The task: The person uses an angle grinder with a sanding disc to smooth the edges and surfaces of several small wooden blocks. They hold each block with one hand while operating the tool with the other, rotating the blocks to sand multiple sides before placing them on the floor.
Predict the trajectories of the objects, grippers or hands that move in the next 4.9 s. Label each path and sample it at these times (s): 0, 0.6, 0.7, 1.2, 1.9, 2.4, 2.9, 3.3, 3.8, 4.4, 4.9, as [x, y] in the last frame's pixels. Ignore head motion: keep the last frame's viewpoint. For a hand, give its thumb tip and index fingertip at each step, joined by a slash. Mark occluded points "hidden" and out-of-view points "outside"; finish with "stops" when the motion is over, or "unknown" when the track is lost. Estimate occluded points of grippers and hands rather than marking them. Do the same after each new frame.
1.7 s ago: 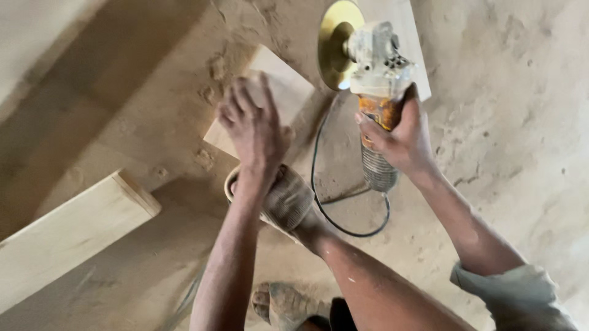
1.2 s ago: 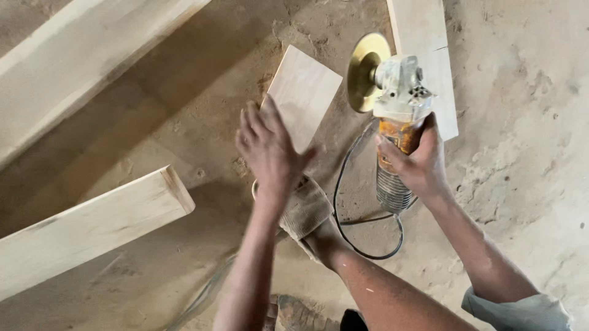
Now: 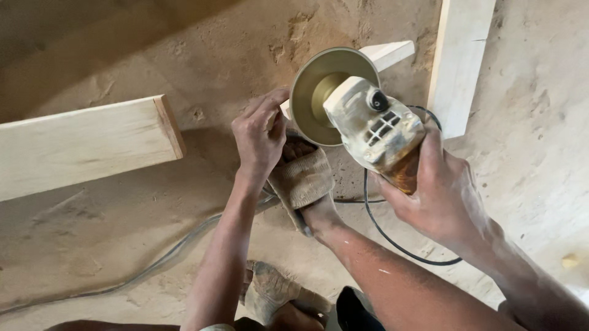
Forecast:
orange angle grinder with sanding disc: [387, 147] [404, 147] [421, 146] [476, 141] [388, 146] [379, 138] [416, 117] [408, 123] [408, 121] [394, 125] [385, 125]
short wooden block: [348, 78] [346, 92] [339, 86] [315, 65] [271, 77] [272, 77] [250, 52] [234, 36] [247, 8] [229, 58] [227, 65]
left hand: [279, 111]/[289, 93] [280, 105]/[293, 94] [278, 106]/[291, 93] [267, 83]/[274, 71] [226, 93]/[250, 66] [225, 93]/[243, 70] [216, 71]/[203, 49] [242, 99]/[255, 3] [237, 28]/outside [220, 64]/[229, 37] [215, 66]/[223, 40]
right hand: [386, 180]/[421, 129] [395, 177]/[429, 133] [404, 171]/[442, 129] [438, 157]/[468, 116] [375, 181]/[394, 127] [367, 164]/[382, 117] [394, 131]/[415, 99] [392, 141]/[406, 111] [389, 140]/[404, 106] [379, 160]/[395, 97] [373, 157]/[382, 98]

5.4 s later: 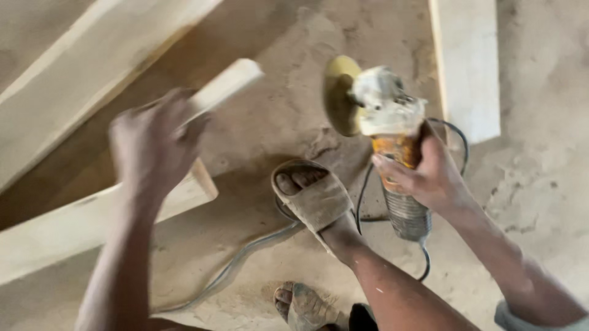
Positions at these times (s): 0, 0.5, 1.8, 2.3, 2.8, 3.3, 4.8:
orange angle grinder with sanding disc: [394, 138] [398, 137] [392, 141] [412, 151] [371, 171] [368, 167] [382, 110]
short wooden block: [210, 97] [210, 108] [200, 88] [234, 83] [235, 124] [228, 129] [203, 84]
left hand: [207, 114]/[193, 97] [184, 136]/[170, 123] [176, 103]/[141, 77] [201, 113]/[201, 83] [201, 141]/[230, 114] [194, 143]/[223, 120] [354, 232]/[342, 185]
right hand: [378, 162]/[389, 128] [383, 162]/[389, 136] [375, 167]/[381, 142] [388, 178]/[403, 132] [360, 203]/[372, 141] [357, 192]/[365, 138] [394, 108]/[371, 104]

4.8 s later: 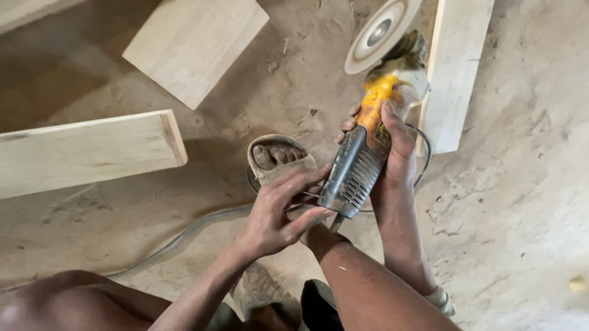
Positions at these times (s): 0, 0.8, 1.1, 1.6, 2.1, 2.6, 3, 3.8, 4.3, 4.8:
orange angle grinder with sanding disc: [379, 106] [133, 135] outside outside hidden hidden hidden hidden hidden hidden
short wooden block: [196, 41] [196, 41] [196, 41] [196, 41] [196, 41] [236, 32] [356, 52] [356, 54] [376, 94] [389, 97]
medium-length wooden plank: [458, 60] [458, 60] [458, 60] [458, 60] [458, 60] [524, 60] [501, 111] [510, 169] [485, 176] [482, 122]
left hand: [329, 216]/[325, 170] [192, 177]/[150, 158] outside outside [188, 187]/[165, 156] [281, 69]/outside [355, 90]/[355, 47] [374, 91]/[374, 10] [355, 113]/[397, 52] [388, 128]/[393, 46]
right hand: [392, 107]/[368, 98] [232, 157]/[223, 121] [271, 143]/[268, 105] [306, 142]/[308, 112] [305, 218]/[305, 198] [427, 127]/[488, 105] [423, 146]/[474, 122] [423, 197]/[465, 183] [442, 171]/[451, 162] [428, 144]/[473, 107]

